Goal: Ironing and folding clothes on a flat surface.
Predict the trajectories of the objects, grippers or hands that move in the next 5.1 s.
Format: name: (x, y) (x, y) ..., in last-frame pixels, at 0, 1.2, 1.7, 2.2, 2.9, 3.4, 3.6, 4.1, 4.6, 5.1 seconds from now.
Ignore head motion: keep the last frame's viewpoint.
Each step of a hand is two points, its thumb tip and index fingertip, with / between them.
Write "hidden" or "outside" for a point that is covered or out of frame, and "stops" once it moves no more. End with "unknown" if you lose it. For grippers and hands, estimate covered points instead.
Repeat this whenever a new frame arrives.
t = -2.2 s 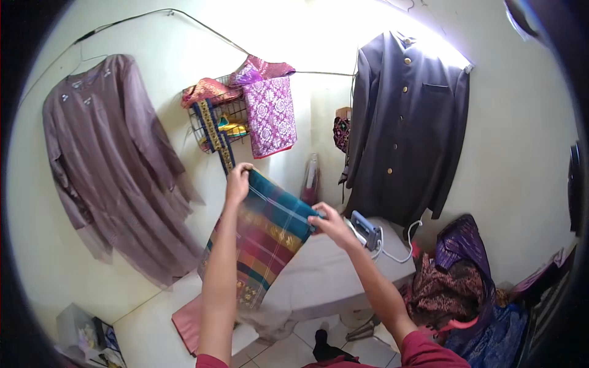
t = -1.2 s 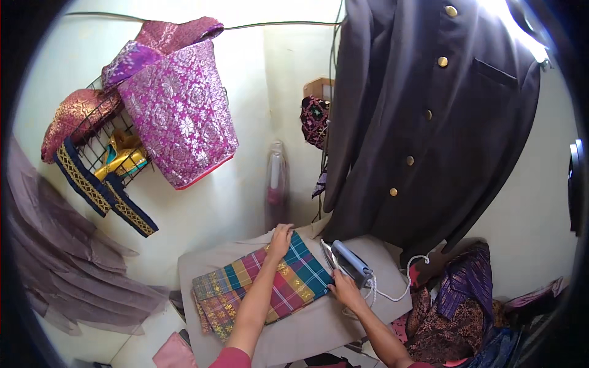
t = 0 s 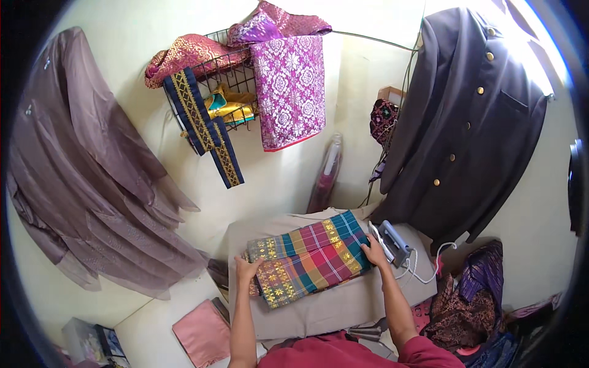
multicolored plaid cloth with gold trim: (311, 259) (326, 254) (325, 254) (321, 256) stops
blue electric iron: (390, 243) (390, 243) (390, 243) (390, 243) (390, 243) (390, 243) (390, 243) (388, 244) (403, 241) (360, 243)
left hand: (262, 260)/(239, 258) (275, 261)/(268, 259) (285, 256)/(271, 242) (308, 260)/(293, 241) (304, 247)/(289, 232) (306, 265)/(294, 248) (306, 265)/(295, 247) (367, 240)/(366, 224) (391, 231)/(391, 222) (329, 239)/(319, 224)
right hand: (361, 245)/(366, 235) (337, 284)/(343, 263) (344, 271)/(353, 255) (341, 255)/(352, 234) (343, 248)/(356, 230) (344, 270)/(354, 248) (345, 269)/(355, 247) (385, 241)/(391, 224) (404, 239)/(404, 226) (359, 239)/(359, 226)

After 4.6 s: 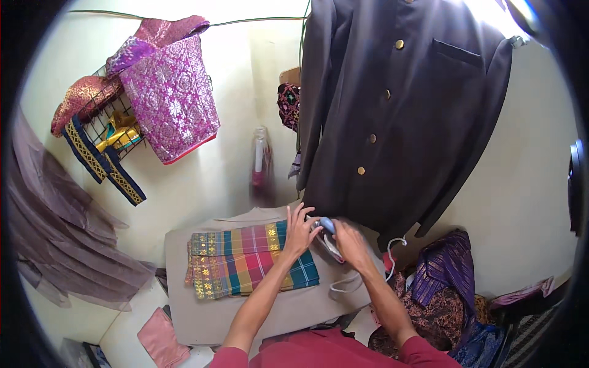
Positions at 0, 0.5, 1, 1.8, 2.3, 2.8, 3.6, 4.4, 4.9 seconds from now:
blue electric iron: (336, 239) (280, 246) (261, 249) (286, 244) (302, 245) (306, 244) (306, 245) (300, 266) (291, 269)
left hand: (321, 229)/(319, 219) (253, 242)/(242, 228) (236, 258)/(219, 243) (237, 256)/(225, 242) unknown
right hand: (336, 236)/(335, 222) (279, 241)/(278, 227) (257, 248)/(262, 238) (275, 235)/(283, 225) (293, 234)/(302, 227) (303, 231)/(312, 222) (302, 231)/(311, 224) (289, 260)/(297, 249) (281, 265)/(288, 257)

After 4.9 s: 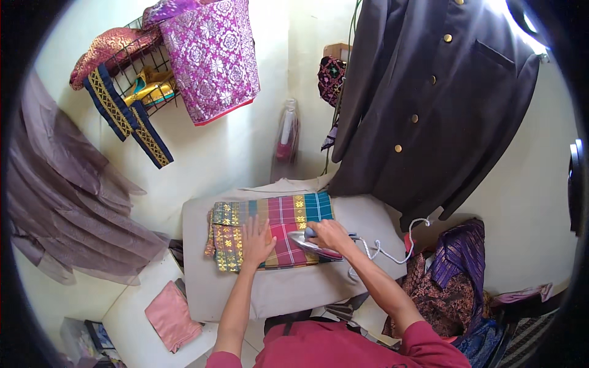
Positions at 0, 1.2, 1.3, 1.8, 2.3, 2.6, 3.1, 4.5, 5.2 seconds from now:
blue electric iron: (318, 243) (301, 238) (299, 235) (297, 251) (289, 243) (288, 234) (298, 227) (281, 217) (322, 218)
right hand: (308, 238)/(315, 230) (294, 240)/(294, 227) (288, 235)/(290, 223) (286, 258)/(286, 245) (280, 247)/(281, 235) (276, 232)/(282, 221) (285, 219)/(294, 211) (271, 209)/(276, 201) (314, 204)/(322, 198)

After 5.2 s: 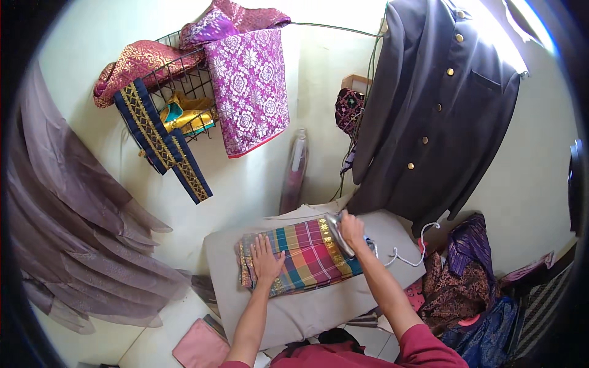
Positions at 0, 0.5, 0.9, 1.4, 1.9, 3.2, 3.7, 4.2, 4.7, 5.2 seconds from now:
blue electric iron: (345, 236) (346, 245) (338, 250) (335, 259) (331, 261) (318, 258) (316, 257) (316, 255) (322, 256) (319, 245)
left hand: (283, 253)/(265, 237) (282, 253)/(264, 236) (280, 254)/(265, 236) (295, 264)/(285, 247) (293, 262)/(286, 247) (285, 271)/(273, 253) (285, 271)/(274, 253) (284, 270)/(274, 253) (281, 262)/(276, 247) (284, 263)/(276, 246)
right hand: (336, 224)/(343, 218) (336, 235)/(344, 228) (329, 244)/(334, 237) (325, 265)/(325, 254) (323, 265)/(322, 254) (307, 260)/(311, 249) (304, 257)/(310, 247) (303, 257)/(308, 245) (311, 253)/(318, 244) (307, 236)/(315, 229)

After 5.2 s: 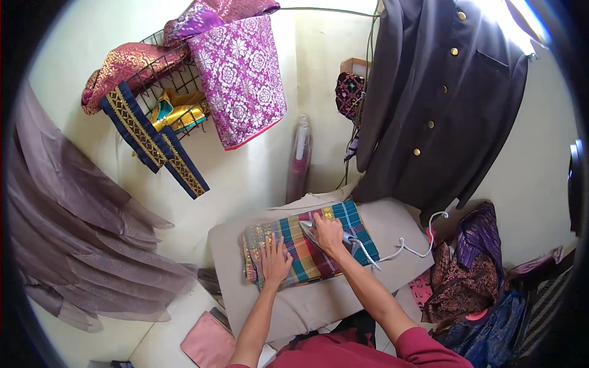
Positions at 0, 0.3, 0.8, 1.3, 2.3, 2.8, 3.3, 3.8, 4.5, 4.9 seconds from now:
blue electric iron: (323, 236) (322, 246) (322, 237) (351, 228) (387, 224) (396, 221) stops
left hand: (288, 255)/(280, 238) (288, 254)/(279, 237) (290, 241)/(274, 235) (290, 241)/(274, 227) (336, 227)/(330, 214) (343, 213)/(339, 203) (343, 209)/(339, 202) (315, 191)/(316, 184) (333, 238)/(332, 230) (332, 287)/(328, 269)
right hand: (311, 227)/(318, 219) (310, 241)/(314, 232) (309, 229)/(312, 221) (339, 218)/(345, 212) (379, 214)/(383, 202) (365, 249)/(367, 237) (358, 253)/(360, 244) (346, 246)/(344, 233) (355, 223)/(354, 220) (356, 234)/(360, 223)

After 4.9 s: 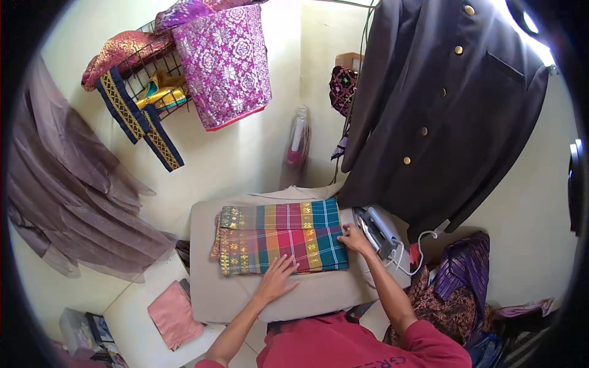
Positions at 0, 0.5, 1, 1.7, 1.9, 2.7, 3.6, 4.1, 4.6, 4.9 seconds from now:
multicolored plaid cloth with gold trim: (282, 237) (283, 237) (270, 237) (259, 236) (252, 236) (251, 238) (260, 234) (262, 230) (316, 230) (312, 231)
left hand: (298, 284)/(297, 264) (337, 271)/(338, 259) (306, 253)/(308, 244) (237, 251)/(235, 247) (237, 255)/(224, 247) (244, 251)/(232, 232) (238, 230)/(229, 233) (236, 223)/(225, 220) (295, 262)/(288, 257) (272, 210)/(269, 217)
right hand: (338, 236)/(345, 225) (332, 215)/(335, 207) (317, 195)/(316, 176) (255, 191)/(256, 184) (243, 195)/(243, 188) (254, 229)/(257, 211) (278, 244)/(289, 233) (279, 239)/(284, 216) (339, 213)/(331, 195) (341, 231)/(358, 208)

